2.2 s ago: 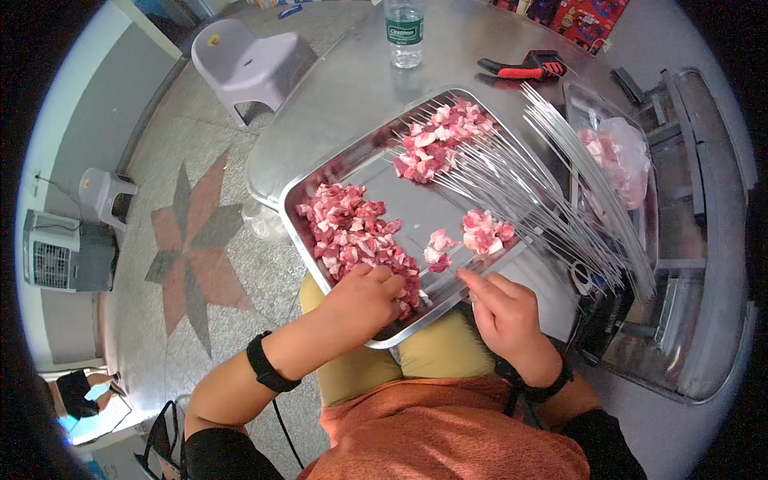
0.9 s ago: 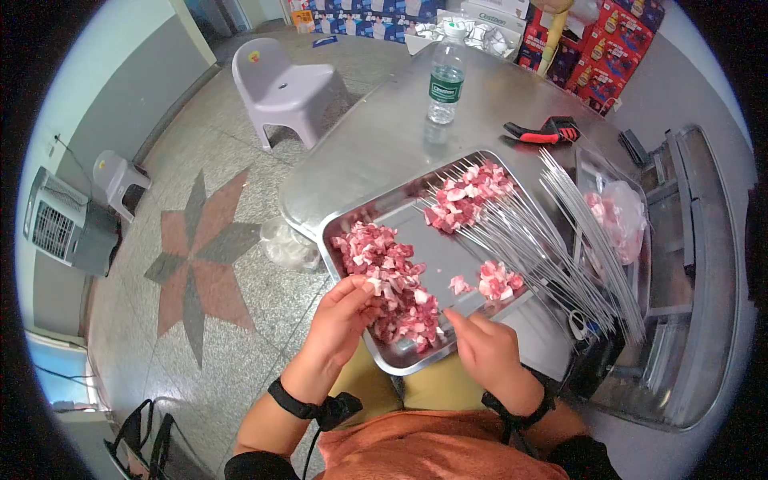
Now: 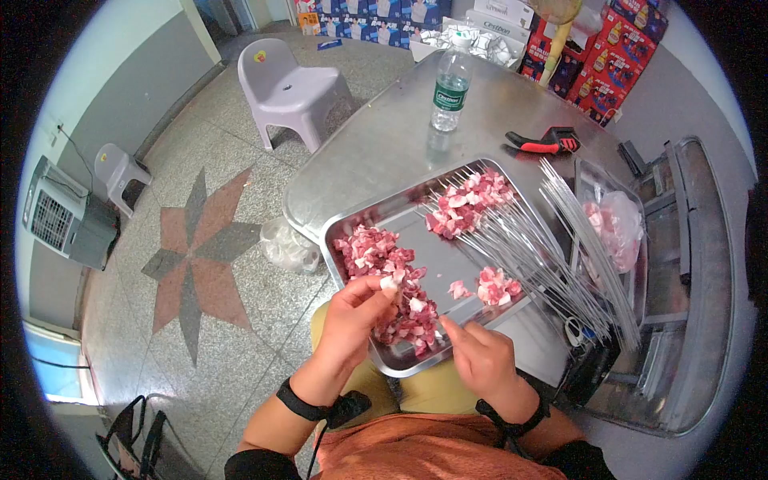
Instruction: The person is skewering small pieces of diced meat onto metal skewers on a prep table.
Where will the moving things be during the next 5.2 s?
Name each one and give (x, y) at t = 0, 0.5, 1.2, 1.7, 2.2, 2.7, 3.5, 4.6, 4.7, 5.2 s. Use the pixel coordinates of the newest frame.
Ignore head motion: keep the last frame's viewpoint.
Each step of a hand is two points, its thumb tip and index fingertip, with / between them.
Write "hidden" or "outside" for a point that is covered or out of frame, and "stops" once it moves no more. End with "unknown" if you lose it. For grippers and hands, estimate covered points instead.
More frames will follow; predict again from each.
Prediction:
metal skewer with meat: (438, 317) (436, 319) (436, 318) (435, 320) (439, 326) (438, 323) (464, 310) (454, 327) (454, 327) (447, 325)
white fatty meat piece: (389, 284) (390, 284) (390, 270) (400, 284) (399, 300) (372, 289) (385, 282) (399, 309) (399, 309) (400, 301)
left hand: (389, 284)/(392, 282) (383, 278)/(389, 277) (386, 270)/(388, 276) (397, 287)/(400, 289) (401, 298)/(403, 296) (366, 289)/(376, 284) (382, 283)/(392, 283) (399, 311)/(403, 310) (403, 314)/(409, 313) (395, 298)/(402, 291)
right hand: (455, 345)/(444, 313) (452, 346)/(443, 316) (455, 345)/(443, 316) (455, 347)/(443, 318) (462, 352)/(447, 322) (458, 346)/(445, 320) (475, 325)/(469, 307) (479, 348)/(460, 325) (477, 349)/(457, 326) (468, 345)/(453, 323)

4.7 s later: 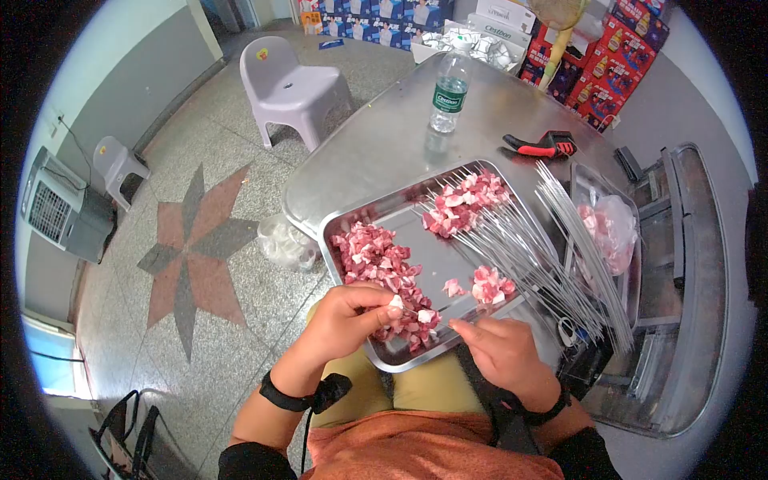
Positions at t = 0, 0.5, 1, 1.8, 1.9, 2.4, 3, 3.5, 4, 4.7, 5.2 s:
metal skewer with meat: (449, 323) (442, 320) (437, 316) (446, 319) (445, 320) (448, 320) (420, 326) (426, 330) stops
white fatty meat piece: (395, 304) (396, 295) (403, 299) (413, 307) (411, 308) (416, 309) (396, 304) (400, 306) (405, 307) (407, 311) (399, 309)
left hand: (399, 308)/(405, 307) (391, 292)/(398, 285) (401, 298)/(408, 293) (386, 291)/(386, 279) (386, 290)/(387, 275) (394, 298)/(394, 294) (363, 274)/(395, 268) (363, 272)/(387, 275) (378, 278)/(400, 287) (379, 291)/(404, 286) (368, 280)/(386, 282)
right hand: (471, 344)/(452, 321) (463, 341)/(448, 319) (454, 338)/(442, 312) (469, 343)/(452, 315) (468, 346)/(451, 317) (471, 345)/(454, 317) (438, 344)/(425, 320) (441, 347)/(429, 327) (451, 339)/(437, 323) (445, 349)/(431, 334) (442, 346)/(431, 329)

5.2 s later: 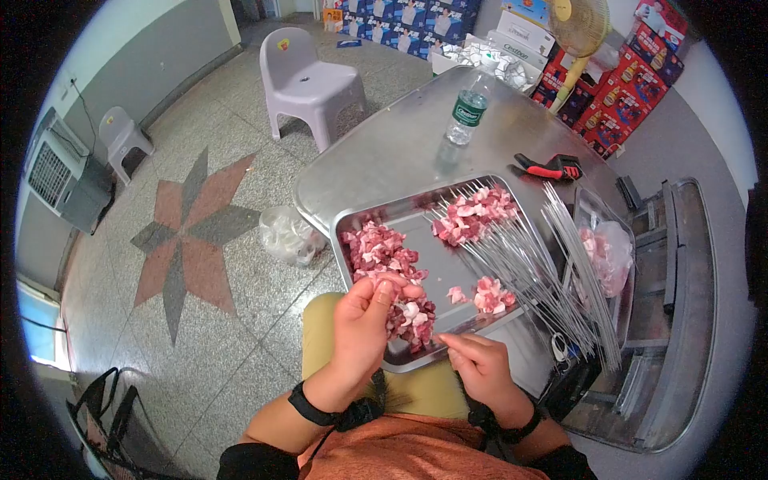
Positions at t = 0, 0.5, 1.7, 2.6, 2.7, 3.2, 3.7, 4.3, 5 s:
metal skewer with meat: (436, 335) (437, 335) (435, 323) (436, 328) (435, 327) (445, 325) (439, 334) (458, 337) (454, 335)
white fatty meat piece: (410, 310) (420, 315) (402, 285) (406, 293) (403, 294) (414, 294) (411, 308) (428, 314) (424, 312)
red meat piece: (392, 289) (410, 300) (395, 272) (394, 275) (392, 274) (400, 274) (392, 293) (411, 299) (407, 299)
left hand: (387, 278)/(403, 281) (413, 295)/(431, 301) (405, 288)/(418, 281) (382, 262)/(398, 258) (380, 262)/(398, 260) (389, 263)/(401, 254) (374, 285)/(378, 273) (366, 276)/(364, 263) (375, 280)/(384, 269)
right hand: (448, 348)/(440, 331) (451, 348)/(441, 330) (450, 340)/(445, 325) (451, 340)/(446, 327) (450, 341)/(443, 328) (458, 340)/(451, 322) (459, 348)/(451, 334) (480, 353)/(469, 335) (477, 352)/(465, 334)

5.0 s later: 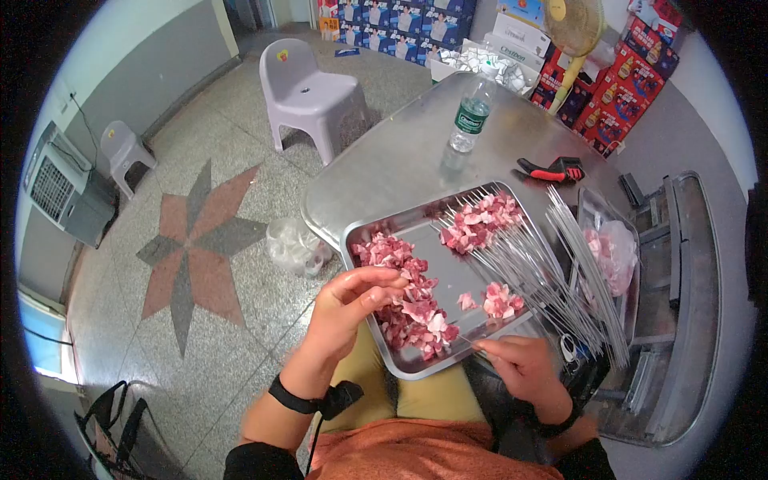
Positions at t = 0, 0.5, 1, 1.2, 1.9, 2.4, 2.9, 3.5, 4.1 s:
metal skewer with meat: (467, 342) (460, 331) (452, 333) (448, 332) (453, 328) (513, 243) hidden hidden hidden
metal skewer: hidden hidden hidden hidden hidden hidden hidden (601, 244) (460, 370)
white fatty meat piece: (437, 320) (430, 304) (429, 299) (422, 301) hidden hidden hidden hidden hidden
red meat piece: (420, 308) (422, 296) (421, 288) (410, 287) hidden hidden hidden hidden hidden
left hand: (389, 292)/(397, 281) (392, 279)/(408, 264) (424, 295)/(428, 278) (417, 286)/(420, 274) (432, 299)/(431, 280) (392, 295)/(402, 282) (373, 289)/(383, 278) (446, 330)/(455, 322) (437, 336)/(444, 338)
right hand: (489, 357)/(477, 340) (479, 351)/(470, 334) (469, 345)/(461, 332) (463, 347)/(454, 331) (467, 346)/(461, 323) (524, 255)/(518, 243) (599, 271)/(601, 268) (610, 263)/(608, 258) (469, 386)/(462, 371)

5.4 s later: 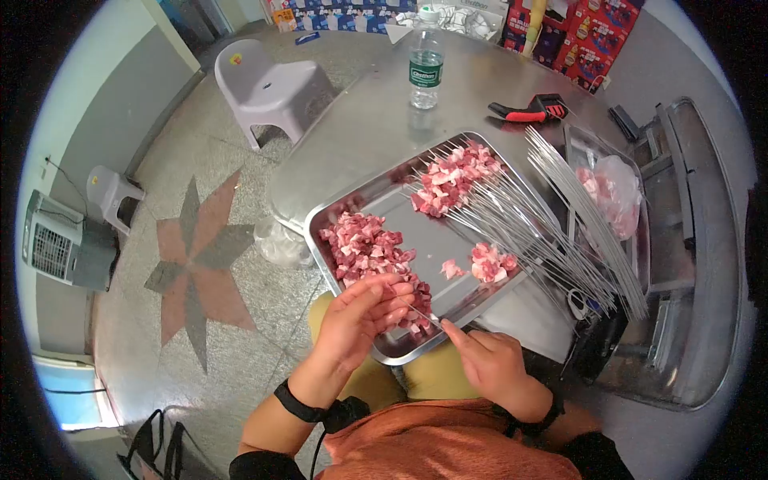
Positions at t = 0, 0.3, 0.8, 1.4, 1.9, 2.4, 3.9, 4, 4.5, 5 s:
metal skewer: (438, 322) (429, 323) (428, 326) (423, 330) (425, 330) (473, 319) (441, 321) (442, 324) (440, 325) (433, 332)
small red meat cube: (391, 292) (379, 294) (386, 301) (394, 309) (397, 310) (456, 305) (424, 314) (427, 317) (426, 318) (418, 323)
left hand: (379, 284)/(395, 276) (366, 285)/(381, 277) (377, 289)/(390, 289) (379, 295)/(393, 293) (386, 296)/(402, 295) (400, 300)/(393, 266) (373, 288)/(383, 274) (375, 292)/(384, 280) (390, 299)/(398, 283) (364, 285)/(389, 283)
right hand: (463, 351)/(447, 319) (459, 350)/(437, 319) (457, 354)/(435, 319) (443, 355)/(428, 319) (443, 354)/(428, 319) (483, 334)/(476, 314) (466, 343)/(451, 319) (467, 345)/(449, 321) (466, 348)/(447, 322) (453, 351)/(437, 326)

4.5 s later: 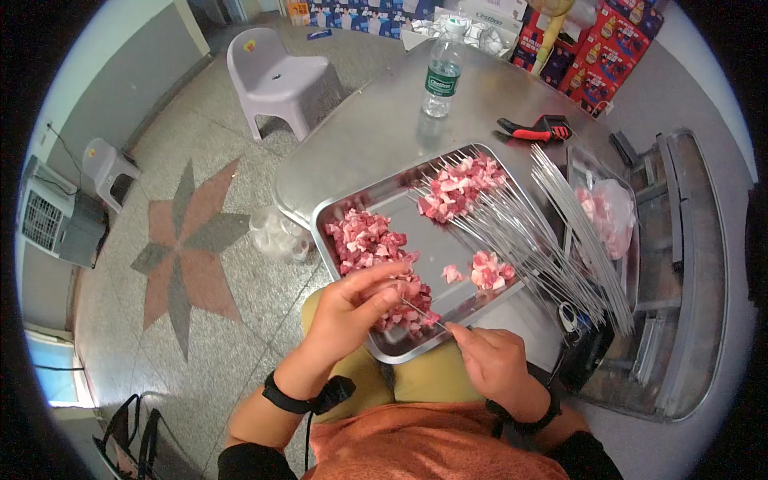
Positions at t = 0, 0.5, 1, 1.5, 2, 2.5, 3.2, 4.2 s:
metal skewer: (444, 325) (436, 332) (437, 334) (434, 330) (430, 324) (433, 326) (488, 315) (456, 325)
small red meat cube: (431, 318) (423, 323) (424, 324) (422, 320) (420, 316) (425, 317) (480, 310) (447, 321)
pink marbled meat piece: (397, 294) (390, 293) (389, 291) (399, 294) (402, 293) (416, 303) (473, 301) (436, 312)
left hand: (401, 296)/(409, 281) (376, 280)/(399, 280) (378, 278)/(394, 276) (393, 283)/(408, 280) (389, 281)/(408, 284) (404, 289)/(422, 284) (415, 321)/(424, 309) (393, 275)/(396, 262)
right hand: (467, 349)/(452, 322) (454, 352)/(441, 326) (457, 354)/(444, 328) (448, 354)/(438, 327) (442, 348)/(435, 321) (445, 341)/(438, 320) (498, 330)/(494, 312) (469, 345)/(462, 326)

